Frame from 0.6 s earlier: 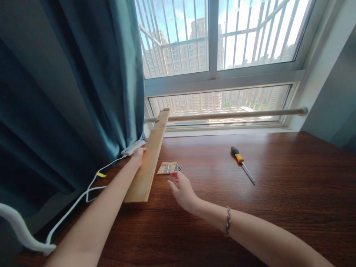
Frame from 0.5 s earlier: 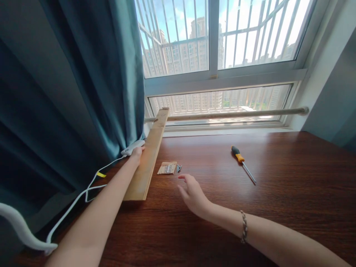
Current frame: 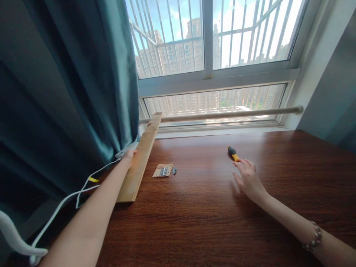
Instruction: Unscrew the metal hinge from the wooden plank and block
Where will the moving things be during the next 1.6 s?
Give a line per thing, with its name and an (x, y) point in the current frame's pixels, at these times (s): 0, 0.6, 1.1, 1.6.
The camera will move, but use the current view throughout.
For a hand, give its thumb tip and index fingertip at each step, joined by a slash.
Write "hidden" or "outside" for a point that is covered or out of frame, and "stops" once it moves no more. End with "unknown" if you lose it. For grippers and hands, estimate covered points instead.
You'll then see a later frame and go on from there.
black and yellow screwdriver: (238, 161) (239, 163) (225, 166) (181, 165)
right hand: (235, 173)/(232, 164) (240, 173)/(236, 172) (226, 183)/(223, 175) (218, 200)/(213, 193)

